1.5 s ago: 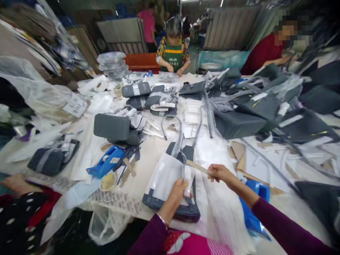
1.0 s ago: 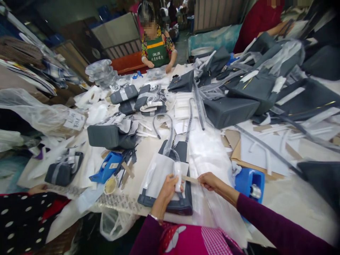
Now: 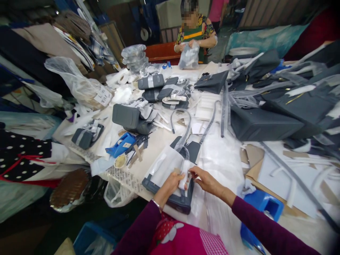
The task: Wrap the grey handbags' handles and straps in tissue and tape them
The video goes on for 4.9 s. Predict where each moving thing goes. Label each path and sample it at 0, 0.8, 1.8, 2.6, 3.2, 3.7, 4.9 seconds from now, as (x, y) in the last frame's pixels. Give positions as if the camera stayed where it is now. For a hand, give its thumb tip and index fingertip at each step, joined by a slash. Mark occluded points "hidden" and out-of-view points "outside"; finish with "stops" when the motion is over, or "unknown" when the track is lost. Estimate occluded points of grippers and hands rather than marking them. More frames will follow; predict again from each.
strip of brown tape: hidden hidden hidden hidden (258, 248) (246, 249) (188, 171)
left hand: (186, 174)/(187, 179) (187, 176)/(188, 180) (185, 178)/(185, 179) (190, 174)/(189, 177) (190, 176)/(186, 172) stops
right hand: (197, 181)/(189, 174) (185, 171)/(184, 173) (185, 177)/(185, 178) (282, 229)/(278, 224) outside/(265, 253) (242, 248)/outside (192, 179)/(190, 177)

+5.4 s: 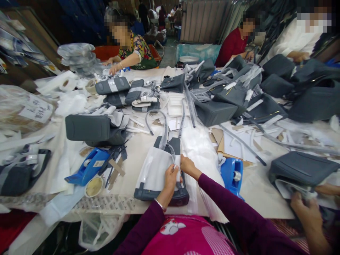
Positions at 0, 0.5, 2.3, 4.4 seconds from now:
grey handbag with tissue-covered flap: (161, 174) (162, 174) (166, 165) (166, 165)
plastic-sleeved grey strap: (165, 125) (165, 125) (160, 124) (144, 166)
left hand: (179, 166)/(178, 168) (178, 167)/(176, 166) (144, 122)/(144, 122) (103, 223)/(118, 219)
right hand: (181, 166)/(180, 160) (179, 166)/(179, 162) (159, 126)/(160, 124) (158, 137)/(153, 136)

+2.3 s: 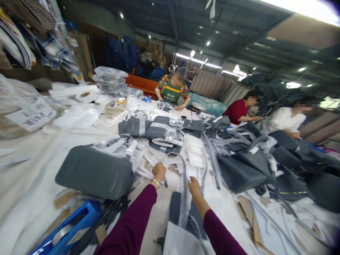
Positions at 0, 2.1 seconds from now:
plastic-sleeved grey strap: (183, 174) outside
right hand: (187, 180)/(186, 176) (199, 211)/(193, 210)

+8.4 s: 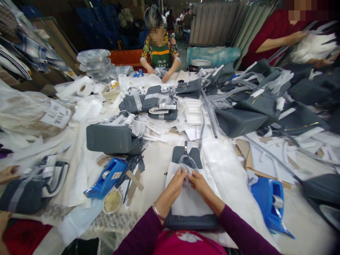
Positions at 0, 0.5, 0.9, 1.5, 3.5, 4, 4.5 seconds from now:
grey handbag with tissue-covered flap: (190, 193) (187, 193) (188, 192) (185, 192) (186, 182) (187, 198) (192, 195)
plastic-sleeved grey strap: (186, 166) (183, 169) (181, 166) (181, 165) (178, 175) (174, 170) (181, 168)
small white tissue wrap: hidden (171, 177) (176, 193) (177, 193) (174, 196) (170, 192) (176, 186)
right hand: (186, 175)/(188, 179) (181, 179)/(184, 184) (178, 186)/(178, 185) (178, 187)/(182, 184) unknown

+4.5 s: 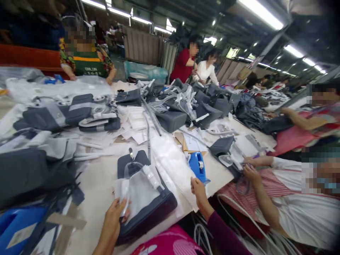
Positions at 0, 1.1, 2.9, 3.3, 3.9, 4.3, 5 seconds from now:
grey handbag with tissue-covered flap: (143, 195) (136, 201) (122, 177) (142, 199) (143, 198) (141, 203) (140, 206)
plastic-sleeved grey strap: (127, 174) (119, 181) (117, 179) (122, 178) (121, 179) (118, 180) (119, 181)
small white tissue wrap: (124, 195) (118, 207) hidden (122, 202) (118, 202) stops
strip of brown tape: hidden (113, 194) (61, 201) (142, 189) (127, 203) stops
left hand: (127, 199)/(126, 201) (123, 205)/(123, 207) (120, 203)/(120, 201) (124, 205)/(124, 205) (119, 206)/(114, 210) (121, 206)/(121, 207) (121, 206)/(122, 204)
right hand: (191, 178)/(192, 185) (122, 191)/(118, 190) (58, 206)/(68, 204) (145, 188)/(146, 190) (126, 200)/(130, 203) (127, 203)/(130, 203) (137, 200)/(132, 202)

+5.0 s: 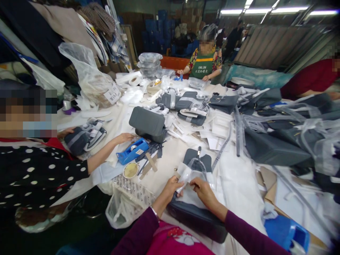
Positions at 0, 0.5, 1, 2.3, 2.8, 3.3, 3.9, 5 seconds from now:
grey handbag with tissue-covered flap: (197, 197) (198, 200) (198, 199) (203, 197) (206, 198) (208, 202) (207, 202) (197, 196)
plastic-sleeved grey strap: (191, 164) (191, 165) (194, 164) (199, 164) (205, 166) (209, 168) (202, 167) (194, 166)
small white tissue wrap: (184, 178) (181, 183) (181, 183) (184, 180) (193, 179) (196, 181) (192, 181) (187, 179)
strip of brown tape: (187, 183) (180, 176) (180, 177) hidden hidden hidden hidden hidden
strip of brown tape: hidden hidden hidden hidden hidden outside outside (188, 184)
left hand: (186, 182)/(184, 181) (185, 183)/(184, 182) (187, 181)/(186, 181) (188, 183)/(186, 184) (194, 186)/(190, 185) (198, 190)/(193, 186) (192, 186)/(185, 182) (186, 185)/(185, 182)
right hand: (195, 189)/(192, 187) (184, 177)/(182, 180) (183, 177)/(179, 174) (195, 184)/(184, 180) outside outside outside (191, 190)/(191, 188)

